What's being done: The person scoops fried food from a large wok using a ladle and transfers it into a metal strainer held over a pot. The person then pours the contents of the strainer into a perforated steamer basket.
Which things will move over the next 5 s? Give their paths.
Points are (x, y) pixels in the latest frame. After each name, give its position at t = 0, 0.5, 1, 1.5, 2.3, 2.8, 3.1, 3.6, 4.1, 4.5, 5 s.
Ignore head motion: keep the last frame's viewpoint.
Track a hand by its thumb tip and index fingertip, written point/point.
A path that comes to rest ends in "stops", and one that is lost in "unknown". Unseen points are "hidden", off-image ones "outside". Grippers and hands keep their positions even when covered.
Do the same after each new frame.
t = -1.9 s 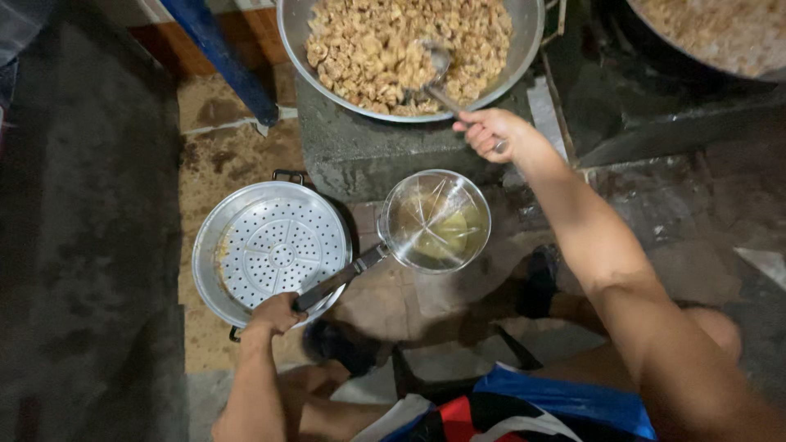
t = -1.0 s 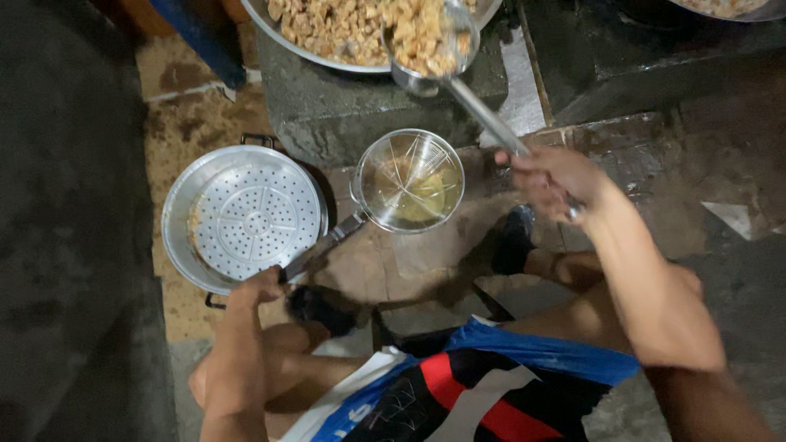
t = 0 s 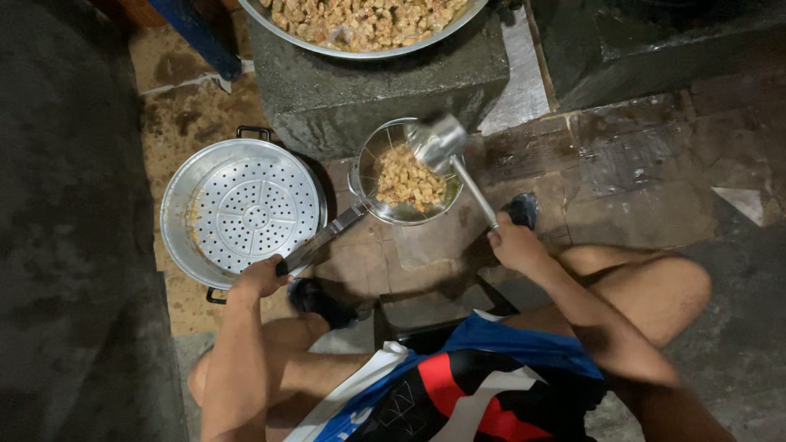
long-handled steel ladle: (445, 150) (461, 113) outside outside outside outside outside outside outside (429, 2) (447, 155)
left hand: (292, 280)/(280, 266) (291, 276)/(282, 263) (296, 278)/(288, 269) (300, 281)/(289, 277) (307, 281)/(295, 274) (306, 281)/(294, 276) (305, 282)/(295, 277) (296, 279)/(289, 272) (287, 277)/(290, 269) (289, 276)/(289, 267) (296, 275)/(291, 259)
right hand: (490, 231)/(499, 219) (557, 217)/(527, 211) outside (496, 36)/(499, 31) (446, 36)/(442, 22) outside (451, 14)/(452, 14) (446, 16)/(447, 18) (439, 22)/(435, 24) (503, 91)/(488, 88) (499, 236)/(489, 228)

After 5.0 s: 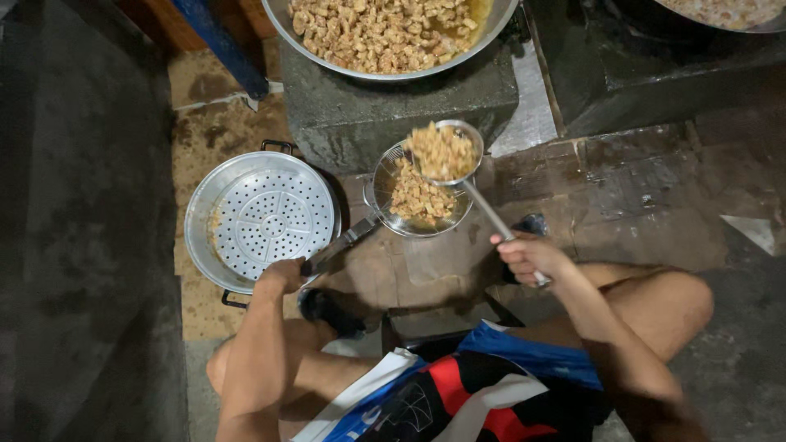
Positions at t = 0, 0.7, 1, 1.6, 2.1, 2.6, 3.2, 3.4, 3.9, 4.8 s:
long-handled steel ladle: (457, 169) (456, 155) (447, 157) (474, 127) outside outside outside (436, 8) (422, 15) (449, 86)
right hand: (505, 247)/(495, 240) (500, 239)/(507, 235) (508, 247)/(509, 232) (556, 226)/(530, 225) outside (502, 12)/outside (482, 67)/(485, 61) (456, 58)/(458, 67) (461, 45)/(455, 51) (524, 176)/(501, 171)

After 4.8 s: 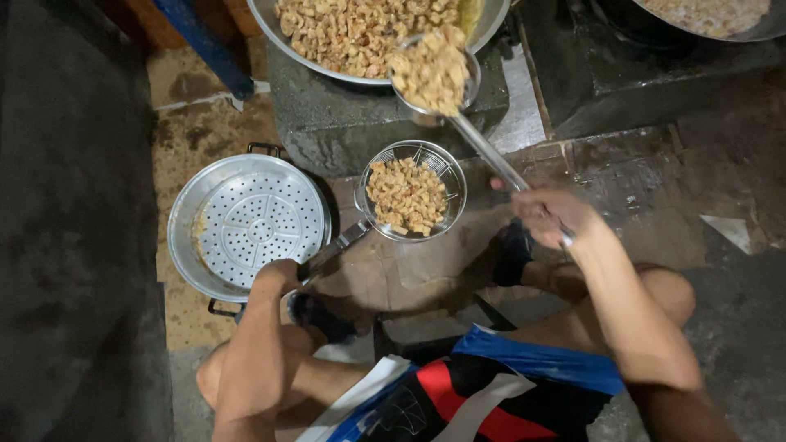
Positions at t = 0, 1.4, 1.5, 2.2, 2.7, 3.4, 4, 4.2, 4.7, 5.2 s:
long-handled steel ladle: (445, 101) (455, 177) (455, 178) (448, 171) (444, 173) (454, 169) (461, 158) (456, 169) outside outside
left hand: (297, 290)/(293, 280) (308, 298)/(305, 274) stops
right hand: (522, 191)/(499, 185) (484, 255)/(486, 240) (483, 255)/(486, 240) (475, 258)/(484, 232) (479, 270)/(487, 241) (486, 259)/(493, 233) (493, 253)/(498, 233) (507, 243)/(491, 239) (506, 57)/(515, 59) (496, 47)/(501, 29)

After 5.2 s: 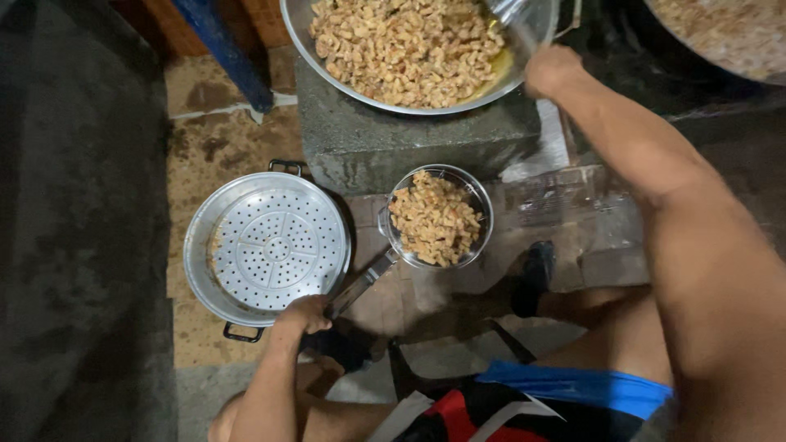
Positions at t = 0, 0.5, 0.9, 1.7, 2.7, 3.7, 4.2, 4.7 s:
long-handled steel ladle: (512, 15) (472, 65) (476, 66) (512, 83) (500, 219) (463, 207) (456, 212) (471, 199)
left hand: (327, 327)/(324, 308) (329, 329)/(327, 315) (324, 328)/(320, 309) (327, 325)/(325, 305) (325, 319)/(321, 304) (324, 320)/(319, 301) (323, 319)/(320, 300) (314, 316)/(326, 285)
right hand: (538, 86)/(545, 68) (486, 110)/(490, 111) (513, 117)/(509, 118) (578, 174)/(556, 164) (536, 308)/(531, 290) (503, 308)/(508, 276) (498, 313)/(504, 279) (502, 303)/(509, 268)

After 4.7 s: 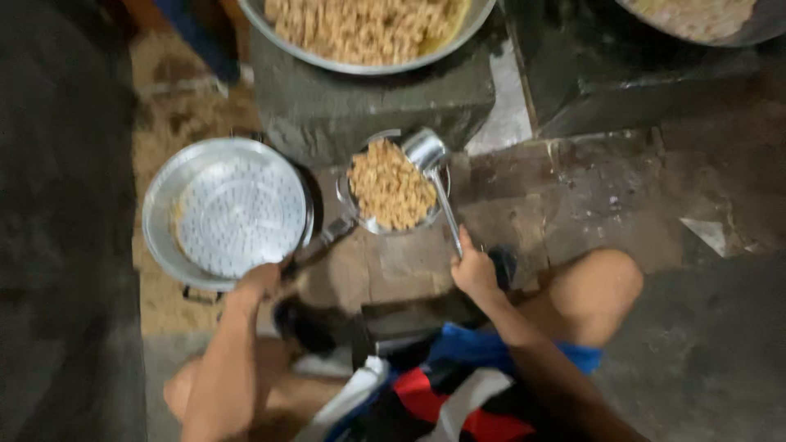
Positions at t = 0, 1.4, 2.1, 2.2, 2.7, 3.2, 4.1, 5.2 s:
long-handled steel ladle: (426, 157) (443, 158) (429, 155) (442, 156) (443, 157) (466, 76) (417, 5) (417, 5)
left hand: (277, 280)/(289, 250) (296, 290)/(294, 264) (297, 288)/(296, 266) (298, 289)/(296, 263) (295, 288)/(294, 262) (294, 282)/(288, 254) (294, 286)/(282, 276) (294, 307)/(283, 296)
right hand: (458, 259)/(464, 225) (453, 262)/(463, 236) (455, 267)/(466, 236) (458, 260)/(467, 232) (465, 256)/(472, 232) (518, 206)/(515, 196) (358, 238)/(357, 264) (318, 255)/(314, 261)

